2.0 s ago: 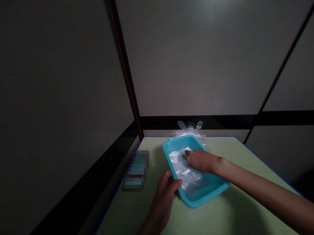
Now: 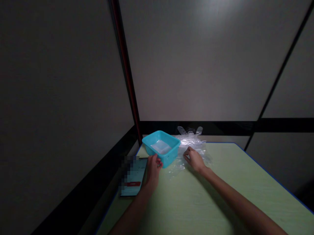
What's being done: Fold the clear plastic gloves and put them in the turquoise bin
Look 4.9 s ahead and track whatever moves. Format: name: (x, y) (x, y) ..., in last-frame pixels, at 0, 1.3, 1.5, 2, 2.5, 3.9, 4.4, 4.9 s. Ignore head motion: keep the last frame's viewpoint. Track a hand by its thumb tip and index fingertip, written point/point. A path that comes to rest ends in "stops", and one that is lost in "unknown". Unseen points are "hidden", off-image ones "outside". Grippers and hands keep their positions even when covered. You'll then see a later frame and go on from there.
clear plastic glove: (188, 150) (190, 144) (193, 146) (193, 151) (195, 167) (196, 182) (191, 189) (186, 204)
left hand: (158, 154)/(157, 157) (194, 167)/(187, 157) (193, 168)/(188, 158) (189, 190)/(190, 178) (182, 187)/(187, 175) (176, 171)/(183, 176) (173, 170)/(174, 175) unknown
right hand: (186, 156)/(184, 158) (199, 144)/(199, 146) (205, 157)/(203, 158) (200, 163)/(197, 166) (190, 186)/(189, 190) (199, 180)/(192, 173) (214, 158)/(200, 160) (200, 180)/(193, 170)

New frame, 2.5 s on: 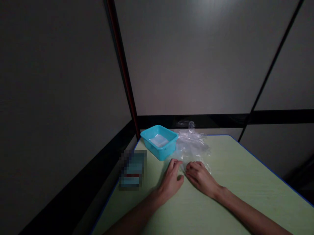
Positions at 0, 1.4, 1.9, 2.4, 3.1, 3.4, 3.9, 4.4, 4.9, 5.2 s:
clear plastic glove: (191, 157) (193, 170) (188, 177) (184, 190) (187, 198) (197, 189) (194, 191) (197, 195) (202, 202) (201, 203)
left hand: (180, 176)/(184, 165) (173, 161)/(180, 165) (171, 161)/(171, 166) unknown
right hand: (187, 175)/(186, 178) (195, 169)/(189, 163) (209, 148)/(196, 150) (196, 168)/(190, 160) (197, 192)/(185, 172) (205, 172)/(196, 160) (204, 165)/(200, 156) (203, 162)/(201, 155) (217, 165)/(211, 158) (200, 173)/(193, 170)

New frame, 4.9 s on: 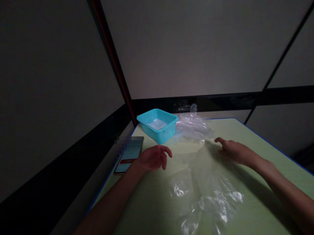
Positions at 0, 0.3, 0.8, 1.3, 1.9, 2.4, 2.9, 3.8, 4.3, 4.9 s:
clear plastic glove: (204, 186) (203, 188) (197, 184) (196, 183) (195, 180) (197, 171) (196, 170) (198, 169) stops
left hand: (164, 143)/(168, 156) (175, 149)/(175, 150) (184, 163)/(186, 152) (189, 168)/(180, 152) (184, 164)/(180, 149) (184, 165)/(187, 156) (189, 172)/(184, 155) (186, 169)/(184, 154) (191, 175)/(197, 173) (191, 176)/(196, 176)
right hand: (221, 149)/(214, 141) (202, 157)/(194, 154) (188, 165)/(184, 151) (193, 164)/(189, 150) (202, 157)/(200, 145) (207, 152)/(204, 143) (192, 173)/(184, 156) (207, 159)/(202, 146) (223, 188)/(210, 186) (212, 178)/(211, 185)

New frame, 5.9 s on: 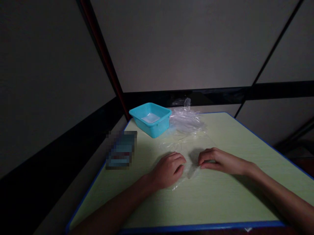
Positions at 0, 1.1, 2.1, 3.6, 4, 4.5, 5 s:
clear plastic glove: (189, 159) (189, 160) (190, 164) (190, 166) (190, 167) (190, 167) (190, 164)
left hand: (183, 167)/(188, 168) (183, 167)/(187, 167) (190, 176)/(195, 176) (188, 226)/(201, 227) (187, 171)/(194, 168) (190, 174)/(195, 169) (191, 180)/(196, 171)
right hand: (201, 168)/(201, 171) (205, 187)/(200, 174) (198, 149)/(199, 163) (219, 161)/(226, 166) (216, 196)/(212, 195) (210, 191)/(216, 198) (210, 187)/(213, 194)

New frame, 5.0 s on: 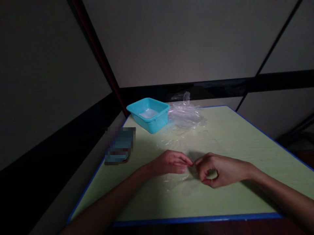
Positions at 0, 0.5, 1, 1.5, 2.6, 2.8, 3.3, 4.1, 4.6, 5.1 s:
clear plastic glove: (188, 159) (187, 152) (184, 149) (192, 176) (193, 165) (194, 167) (194, 165) (193, 161) (192, 161) (194, 163)
left hand: (188, 175)/(194, 166) (196, 178)/(204, 173) (182, 158)/(190, 158) (171, 145)/(188, 145) (165, 143)/(169, 137) (170, 145)/(173, 137) (180, 151)/(176, 137) (177, 149)/(175, 136) (173, 149)/(171, 136) (182, 173)/(173, 148)
right hand: (208, 181)/(210, 188) (203, 172)/(203, 176) (211, 155)/(206, 157) (209, 147)/(201, 140) (192, 169)/(182, 145) (190, 166)/(180, 144) (185, 162)/(180, 141) (203, 150)/(201, 133) (204, 148)/(201, 131) (172, 166)/(167, 146)

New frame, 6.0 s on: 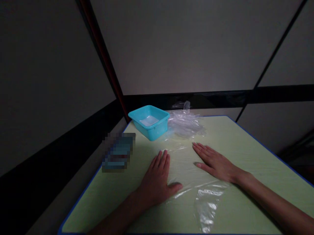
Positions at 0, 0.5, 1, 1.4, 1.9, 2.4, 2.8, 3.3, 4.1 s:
left hand: (178, 187)/(170, 156) outside/(209, 201) (194, 231)/(208, 208) (199, 227)/(211, 212) (194, 223)/(211, 214) (191, 224)/(210, 216) (188, 231)/(205, 219) (182, 226)/(188, 202) (188, 190)/(172, 166)
right hand: (197, 166)/(192, 147) (196, 165)/(190, 148) (191, 180)/(181, 159) (191, 181)/(182, 161) (202, 174)/(194, 153) (211, 166)/(205, 147) (211, 166)/(205, 147) (212, 160)/(206, 144) (180, 180)/(172, 160)

